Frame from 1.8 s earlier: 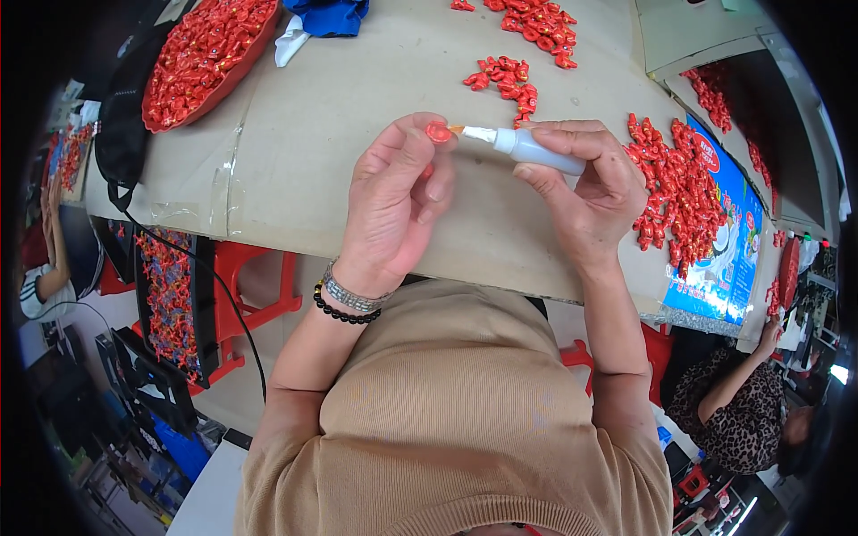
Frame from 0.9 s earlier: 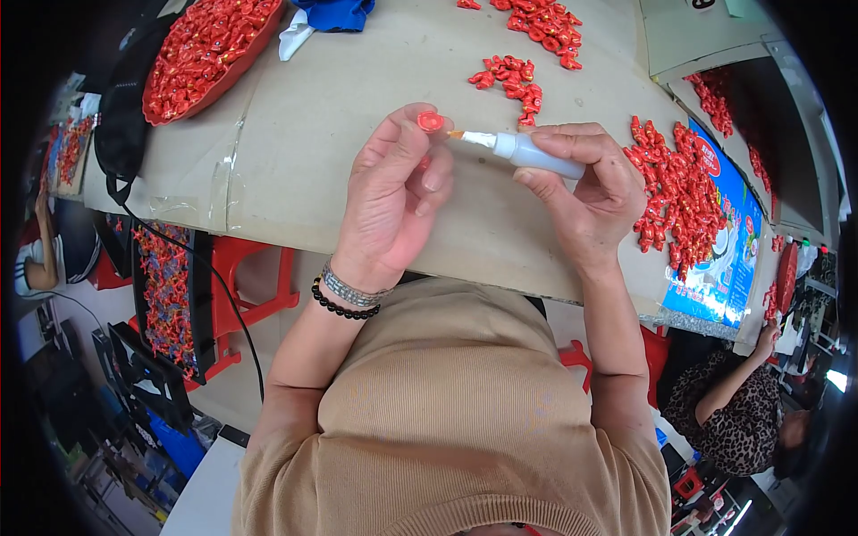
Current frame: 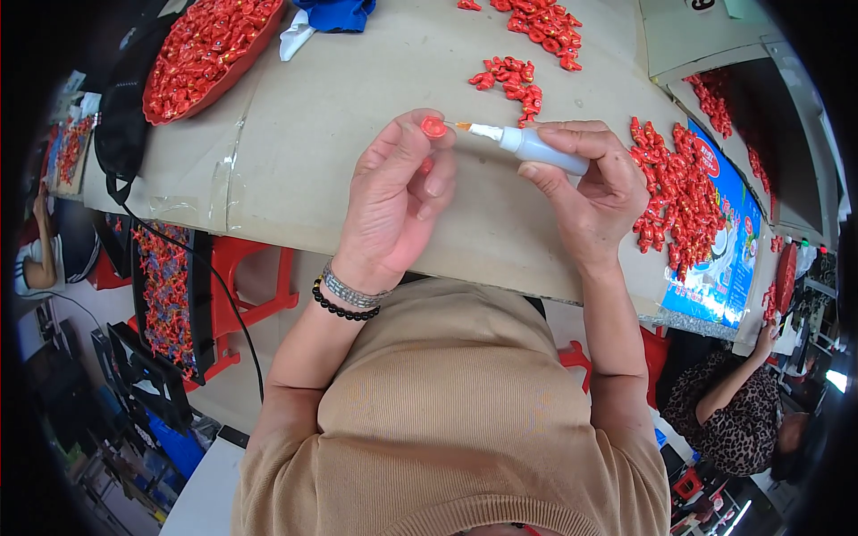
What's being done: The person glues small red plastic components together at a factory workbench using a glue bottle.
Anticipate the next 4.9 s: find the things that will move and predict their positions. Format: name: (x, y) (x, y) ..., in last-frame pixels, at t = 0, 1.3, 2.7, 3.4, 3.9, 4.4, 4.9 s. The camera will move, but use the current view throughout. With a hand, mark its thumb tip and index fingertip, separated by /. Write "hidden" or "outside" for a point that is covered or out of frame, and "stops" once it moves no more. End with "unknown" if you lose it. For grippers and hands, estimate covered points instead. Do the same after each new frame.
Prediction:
white glue bottle with needle tip: (536, 147) (524, 155) (564, 132) (591, 153) (583, 154) (570, 160) (570, 165)
small red plastic cone piece: (434, 127) (420, 120) (449, 142) (475, 152) (490, 152) (492, 158) (491, 159)
red plastic figure body: (527, 118) (527, 118) (536, 129) (525, 136) (516, 152) (505, 155) (504, 154)
left hand: (410, 121)/(440, 121) (400, 121)/(418, 111) (423, 135)/(451, 134) (460, 145)/(471, 143) (482, 150)/(486, 146) (485, 161)/(487, 156) (488, 165)/(487, 160)
right hand: (522, 162)/(545, 139) (513, 168)/(533, 146) (535, 139)/(547, 116) (536, 131)/(530, 123) (526, 143)/(525, 138) (513, 150)/(513, 144) (509, 150)/(512, 144)

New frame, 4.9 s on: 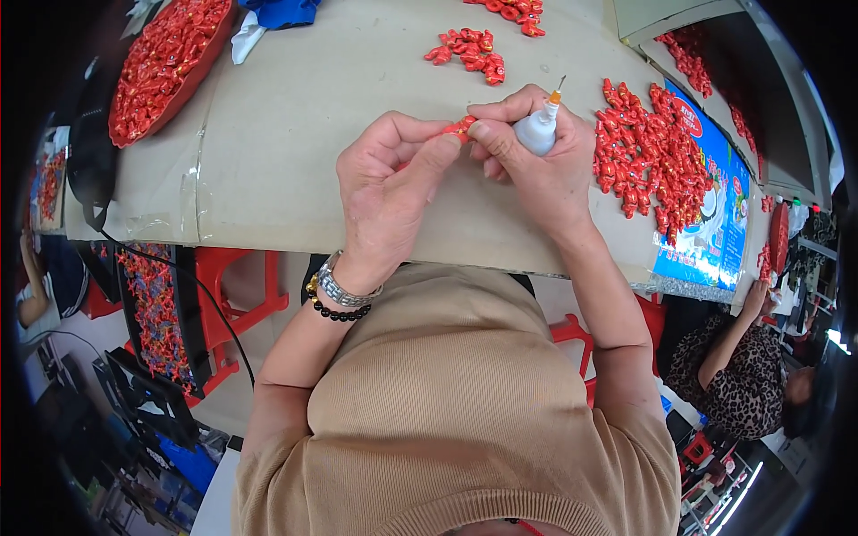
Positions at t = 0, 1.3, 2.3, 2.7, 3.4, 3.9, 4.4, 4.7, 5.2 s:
white glue bottle with needle tip: (538, 130) (542, 118) (531, 155) (527, 131) (624, 134) (527, 102) (529, 93) (556, 100) (555, 122)
small red plastic cone piece: (453, 133) (455, 123) (443, 134) (441, 113) hidden hidden hidden hidden hidden
small red plastic cone piece: hidden hidden hidden hidden hidden (431, 129) (393, 122) (400, 118) (414, 116)
left hand: (450, 139)/(448, 135) (445, 123)/(450, 120) (434, 137)/(442, 120) (430, 115)/(439, 102) (525, 121)/(534, 100) (427, 125)/(443, 111) (361, 101)/(422, 101) (374, 107)/(422, 88) (388, 111)/(419, 113)
right hand: (471, 122)/(474, 115) (483, 111)/(479, 100) (459, 154)/(478, 138) (466, 137)/(476, 111) (556, 99)/(577, 83) (503, 122)/(508, 60) (515, 106)/(523, 64) (544, 107)/(563, 76) (545, 130)/(568, 99)

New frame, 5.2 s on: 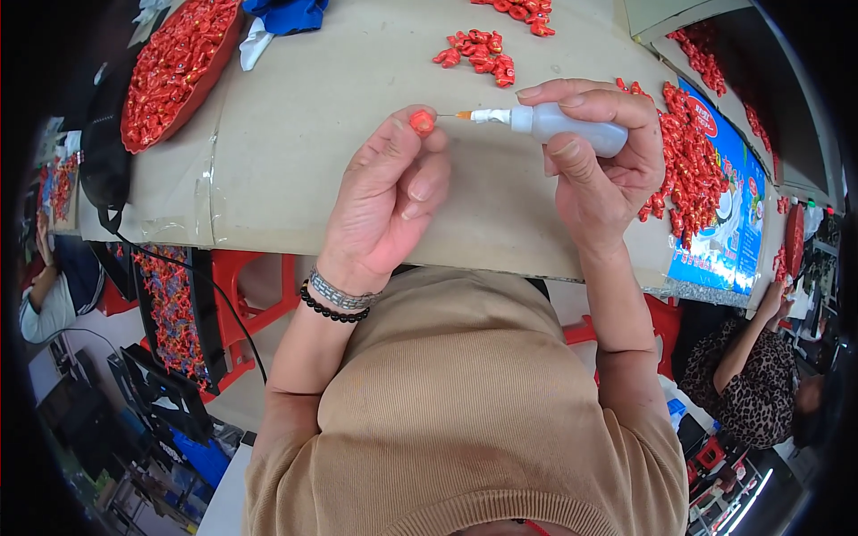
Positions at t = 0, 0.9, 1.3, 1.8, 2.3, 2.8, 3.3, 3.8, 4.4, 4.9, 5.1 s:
white glue bottle with needle tip: (563, 127) (536, 136) (536, 134) (541, 135) (540, 134) (540, 133) (542, 133) (538, 136) (534, 140) (544, 131) (553, 122)
left hand: (397, 117)/(428, 119) (409, 124)/(440, 131) (410, 126)/(439, 129) (411, 127)/(435, 124) (407, 125)/(435, 123) (408, 125)/(434, 124) (409, 126)/(424, 112) (407, 131)/(413, 110) (413, 130)/(413, 108) (413, 124)/(422, 105) (401, 117)/(424, 111)
right hand: (553, 135)/(576, 103) (515, 153)/(539, 122) (514, 150)/(535, 120) (520, 146)/(541, 117) unknown

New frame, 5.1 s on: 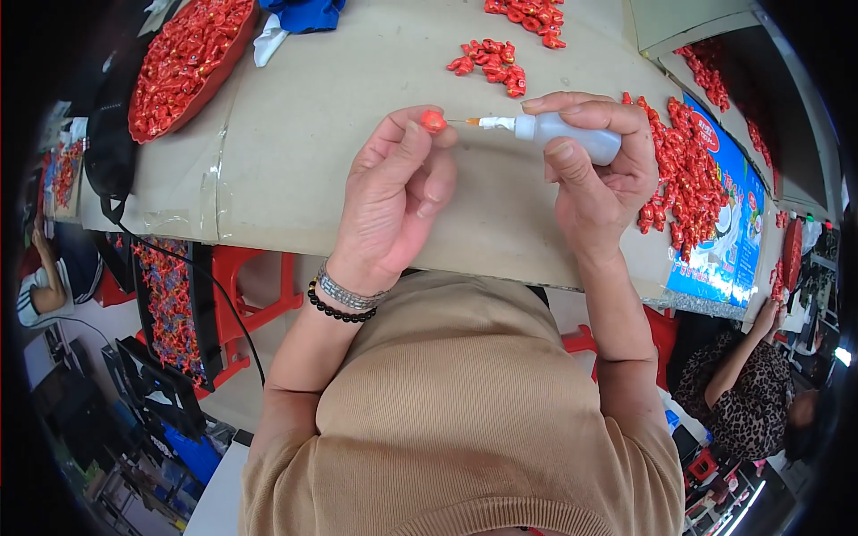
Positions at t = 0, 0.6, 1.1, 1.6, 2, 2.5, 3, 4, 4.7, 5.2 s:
white glue bottle with needle tip: (563, 134) (551, 126) (553, 126) (542, 123) (559, 111) (596, 96) (544, 123) (552, 121) stops
right hand: (547, 141)/(573, 114) (545, 125)/(562, 106) (552, 123)/(565, 103) (547, 117)/(552, 98) (568, 105)/(568, 89) (615, 91)/(605, 73) (546, 117)/(555, 96) (556, 114)/(563, 97) unknown

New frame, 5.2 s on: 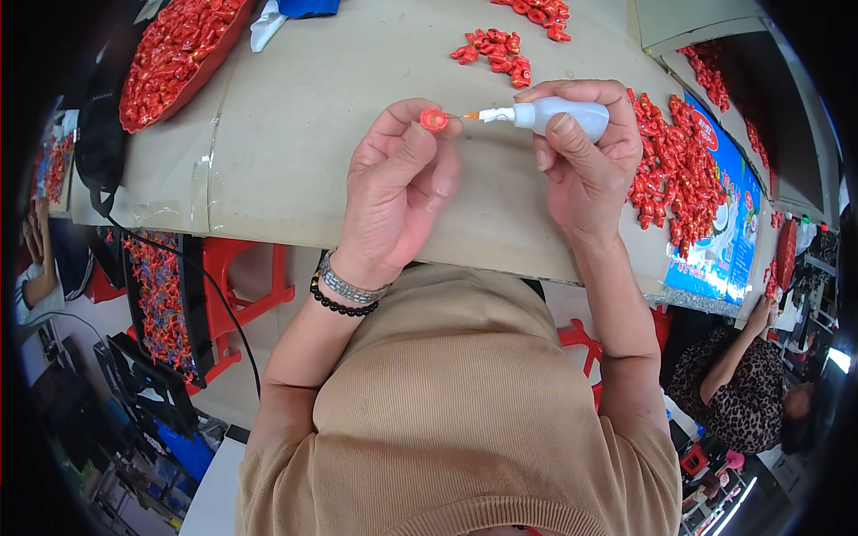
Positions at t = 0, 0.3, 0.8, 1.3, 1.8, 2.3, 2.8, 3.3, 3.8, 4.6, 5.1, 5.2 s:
white glue bottle with needle tip: (559, 117) (591, 99) (608, 86) (532, 89) (563, 96) (557, 108) (551, 120) (563, 117) (548, 126) (538, 131) (534, 125) (535, 123)
small red plastic cone piece: (433, 119) (436, 119) (443, 129) (448, 133) (446, 131) (447, 123) (449, 125) (450, 128) (452, 130) (454, 140) (448, 129) (453, 122)
red plastic figure body: (520, 68) (520, 68) (520, 68) (514, 74) (508, 80) (510, 89) (498, 110) (498, 122) (480, 130) (473, 139) (469, 128) (474, 124)
left hand: (422, 125)/(436, 110) (424, 127)/(438, 111) (429, 133)/(443, 118) (431, 136)/(446, 123) (430, 133)/(448, 121) (430, 127)/(446, 117) (426, 125)/(445, 122) (427, 123)/(442, 115) (438, 132)/(449, 117) (449, 149)/(446, 142) (446, 136)/(441, 127) (438, 123)/(438, 118)
right hand: (558, 111)/(570, 93) (592, 98)/(602, 81) (562, 75)/(583, 67) (527, 92)/(524, 69) (523, 78)/(513, 65) (521, 87)/(508, 72) (510, 102)/(500, 93) (507, 115)/(513, 109) (480, 133)/(494, 118) (475, 137)/(487, 134) (472, 127)/(482, 125) (473, 123)/(479, 117)

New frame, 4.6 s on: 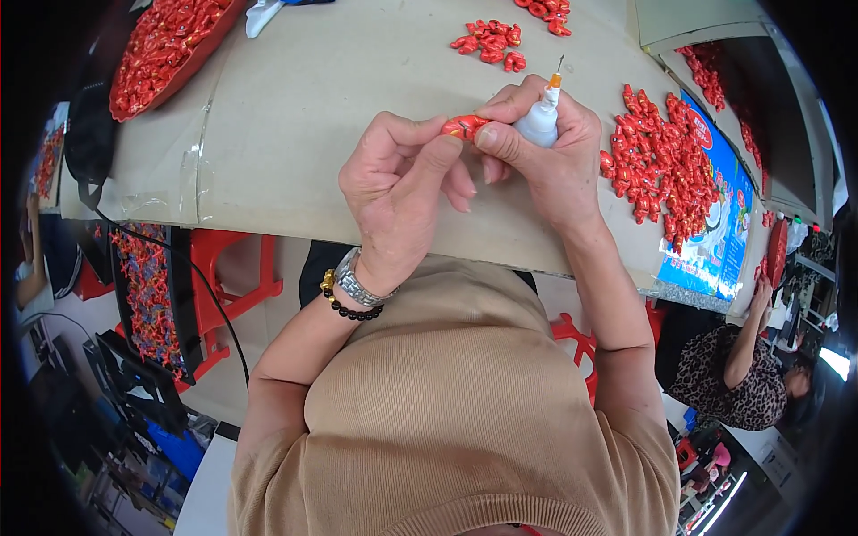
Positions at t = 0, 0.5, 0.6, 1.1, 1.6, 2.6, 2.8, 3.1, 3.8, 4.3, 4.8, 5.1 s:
white glue bottle with needle tip: (539, 122) (536, 116) (537, 114) (532, 117) (522, 124) (608, 131) (634, 133) (653, 121) outside (607, 30) (633, 74) (639, 84)
small red plastic cone piece: (605, 159) (605, 159) (605, 159) (605, 159) (605, 159) (593, 130) (608, 130) (610, 127) hidden hidden hidden hidden
red plastic figure body: (610, 169) (610, 169) (610, 169) (610, 169) (610, 169) (603, 132) (622, 134) (619, 140) hidden hidden hidden hidden
small red plastic cone piece: (454, 129) (446, 117) (450, 110) (440, 118) (442, 120) (567, 168) (572, 152) (579, 129) stops
red plastic figure body: (475, 127) (471, 116) (476, 112) (468, 111) (469, 114) (572, 131) (587, 135) (607, 141) (607, 141) (607, 141) hidden hidden
left hand: (449, 137)/(445, 130) (446, 124)/(441, 115) (438, 110)/(438, 106) (422, 96)/(430, 127) (427, 103)/(431, 130) (572, 155)/(553, 152) (599, 149)/(588, 134) (563, 126)/(555, 92) (491, 124)/(513, 98) (479, 94)/(489, 59) (527, 54)/(517, 11) (500, 32)/(502, 19)
right hand: (476, 126)/(487, 123) (473, 115)/(483, 115) (474, 111)/(480, 106) (471, 116)/(477, 112) (466, 124)/(473, 124) (594, 135)/(608, 98) (614, 136)/(631, 103) (622, 111)/(634, 85) outside (565, 10)/outside (594, 56)/(607, 21) (594, 60)/(605, 32)

